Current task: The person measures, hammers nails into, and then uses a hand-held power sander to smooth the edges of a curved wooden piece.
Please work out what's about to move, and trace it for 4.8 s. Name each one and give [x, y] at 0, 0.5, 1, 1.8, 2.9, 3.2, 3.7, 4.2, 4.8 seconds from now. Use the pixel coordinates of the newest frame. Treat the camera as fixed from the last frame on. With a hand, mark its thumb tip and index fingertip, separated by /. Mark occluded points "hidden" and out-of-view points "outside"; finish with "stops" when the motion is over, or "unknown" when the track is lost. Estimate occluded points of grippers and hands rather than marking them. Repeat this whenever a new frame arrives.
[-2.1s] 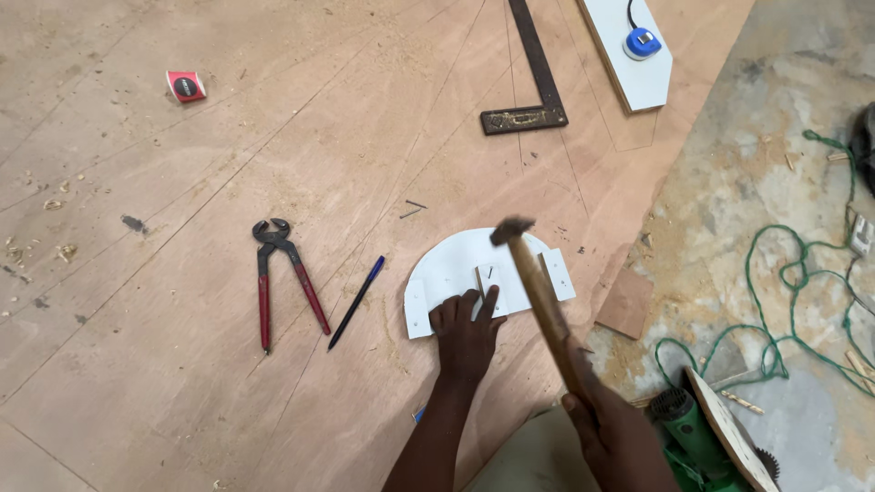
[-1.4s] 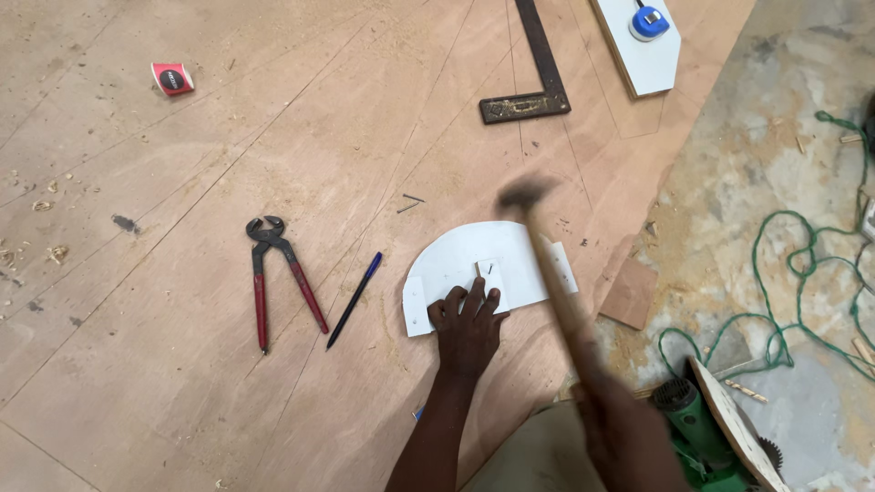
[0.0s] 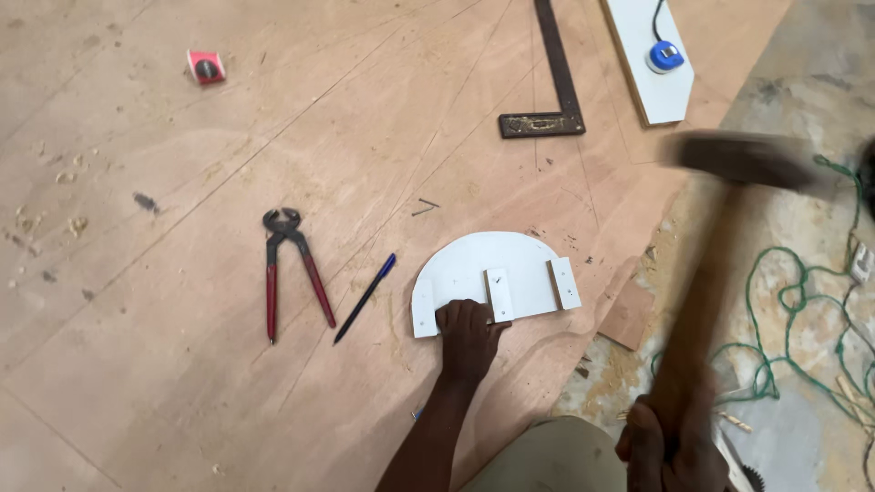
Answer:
wooden-handled hammer: [700, 294] [600, 343] [542, 372] [555, 349] [621, 420] [619, 416] [549, 402] [573, 376] [558, 318]
curved white-faced plywood piece: [489, 280] [493, 283] [486, 294] [487, 278] [530, 363] [514, 365] [499, 361] [495, 301] [492, 283]
left hand: [510, 327]/[494, 317] [511, 326]/[483, 301] [509, 325]/[481, 302] [500, 326]/[479, 302] [517, 465]/[519, 457] [481, 456]/[492, 435] [451, 427]/[465, 401] [422, 331]/[453, 297] [490, 325]/[456, 256]
right hand: [631, 416]/[640, 405] [607, 412]/[642, 368] [559, 448]/[571, 388] [574, 422]/[582, 368] [602, 469]/[623, 440] [604, 466]/[626, 441] outside/[584, 437] [581, 464]/[602, 413] [557, 388]/[579, 337]

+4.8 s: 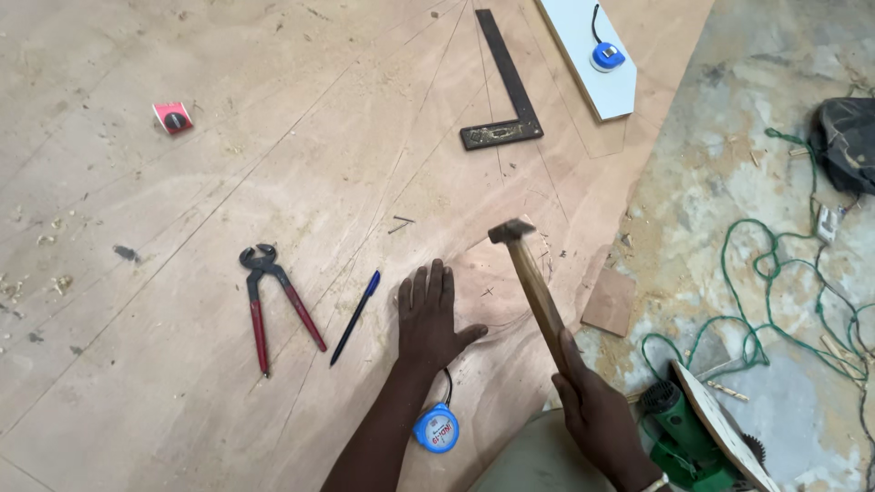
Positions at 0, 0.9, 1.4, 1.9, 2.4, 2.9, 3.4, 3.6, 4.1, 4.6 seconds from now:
wooden-handled hammer: [547, 314] [597, 362] [598, 371] [544, 341] [556, 306] [556, 316] [599, 332] [569, 364] [526, 354] [425, 434]
curved white-faced plywood piece: [481, 290] [493, 297] [480, 280] [465, 275] [468, 268] [488, 274] [485, 273] [488, 264] [489, 267] [522, 265]
left hand: [485, 330]/[444, 268] [450, 379]/[463, 302] [432, 296]/[423, 285] [471, 307]/[459, 254] [459, 347]/[403, 294] [419, 322]/[402, 266] [422, 301]/[385, 275] [420, 289]/[387, 273] [423, 290]/[395, 286] [433, 270]/[408, 258]
right hand: [555, 382]/[569, 330] [602, 420]/[624, 385] [594, 434]/[608, 404] [544, 415]/[564, 366] [534, 334]/[538, 325] [530, 325]/[557, 283] [585, 330]/[580, 333] [556, 365]/[581, 347] [523, 349]/[544, 321] [547, 409]/[556, 389]

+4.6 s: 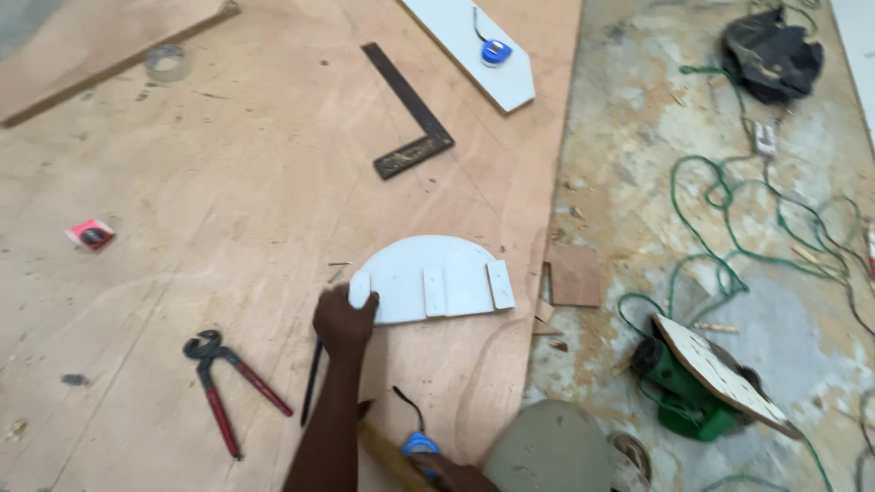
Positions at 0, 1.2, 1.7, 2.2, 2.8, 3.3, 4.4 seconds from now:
wooden-handled hammer: [396, 462] hidden hidden outside stops
curved white-faced plywood piece: [431, 280] [650, 306] [650, 306] [650, 306] [650, 306] [650, 306] [566, 300]
blue hand-held power sander: hidden outside outside outside outside outside [860, 440]
left hand: [378, 296]/[351, 291] [734, 419]/[713, 370] outside outside outside outside/[735, 469] [546, 322]/[520, 300]
right hand: [517, 401]/[525, 378] [810, 489]/[790, 473] outside unknown

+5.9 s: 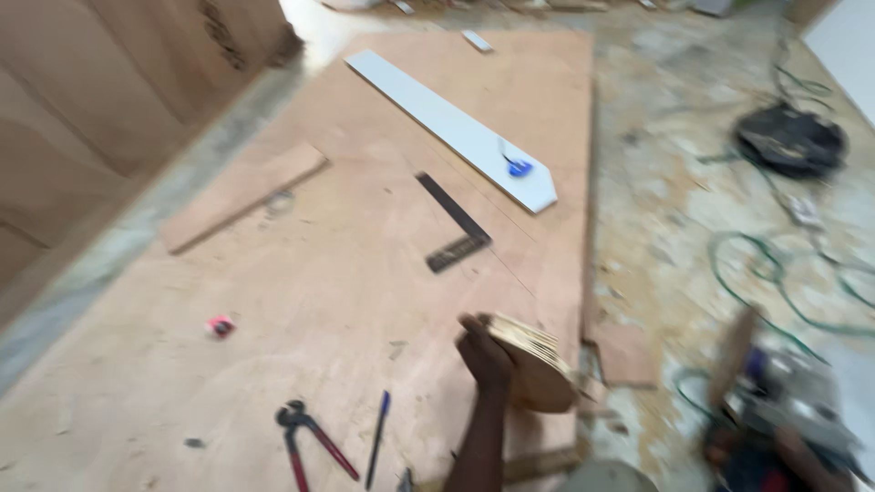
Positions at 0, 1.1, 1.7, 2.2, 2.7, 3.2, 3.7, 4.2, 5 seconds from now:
curved white-faced plywood piece: [533, 366] [541, 385] [542, 383] [554, 388] [558, 390] [547, 385] [555, 386] [565, 391] [564, 396]
blue hand-held power sander: [779, 410] [649, 393] [648, 387] [673, 400] [681, 425] [668, 422] [680, 422] [691, 421] [684, 434]
left hand: [466, 315]/[497, 327] [485, 321]/[502, 349] [490, 322]/[507, 347] [504, 332]/[516, 350] [509, 332]/[515, 352] [497, 336]/[506, 354] [510, 346]/[519, 363] [518, 349]/[525, 365] [528, 350]/[529, 369]
right hand: [779, 421]/[735, 423] [622, 427]/[638, 370] [633, 430]/[680, 394] [652, 449]/[707, 412] [661, 467]/[723, 420] [642, 468]/[709, 419] [651, 461]/[716, 417] [653, 458]/[712, 404] [650, 471]/[739, 411]

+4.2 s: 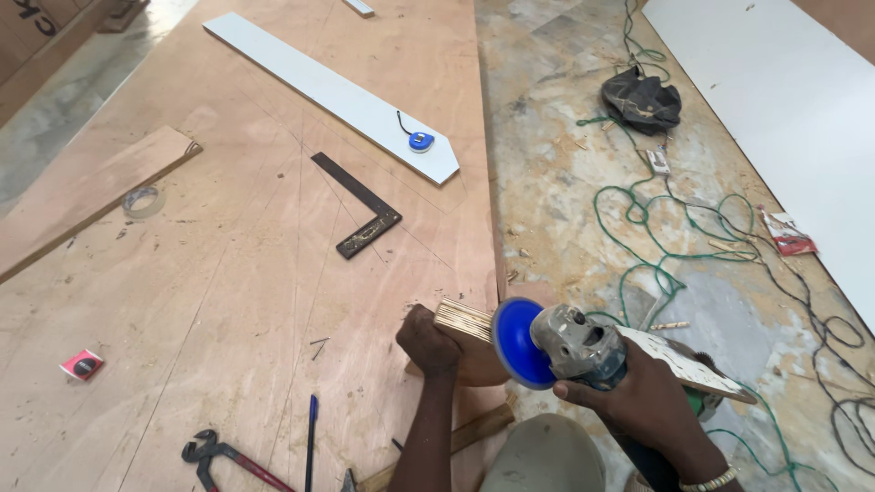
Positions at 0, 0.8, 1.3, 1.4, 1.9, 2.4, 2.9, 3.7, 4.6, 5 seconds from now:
curved white-faced plywood piece: [472, 344] [471, 349] [466, 347] [467, 347] [466, 342] [421, 354] [417, 348] [471, 329] [480, 322] [478, 318]
blue hand-held power sander: [580, 350] [575, 362] [582, 354] [575, 356] [577, 357] [671, 421] [697, 428] [613, 402] [609, 394] [605, 383]
left hand: [424, 312]/[432, 326] [433, 311]/[437, 329] [411, 310]/[422, 327] [417, 310]/[422, 328] [417, 304]/[424, 320] [467, 296]/[454, 302] [435, 359]/[443, 339] [491, 330]/[489, 311] stops
right hand: [551, 390]/[595, 331] [549, 402]/[617, 333] [555, 397]/[605, 335] [553, 398]/[599, 340] [555, 399]/[610, 331] [663, 423]/[646, 431] [717, 430]/[668, 420] [590, 378]/[595, 390] [584, 377]/[588, 384] [582, 369]/[585, 370]

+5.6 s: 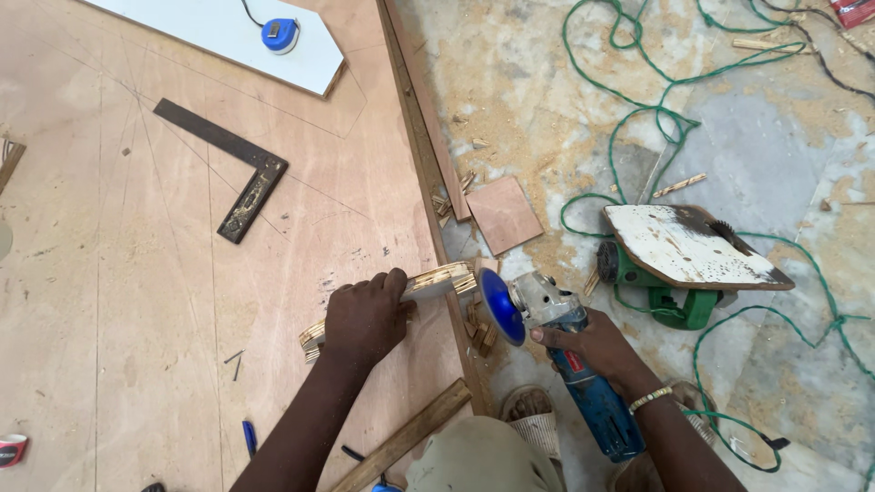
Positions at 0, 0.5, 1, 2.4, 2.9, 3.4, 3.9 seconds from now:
right hand: [535, 337]/[549, 333] [532, 337]/[545, 316] [533, 338]/[544, 329] [541, 341]/[551, 339] [540, 337]/[546, 339] [527, 334]/[532, 339] [536, 333]/[542, 332]

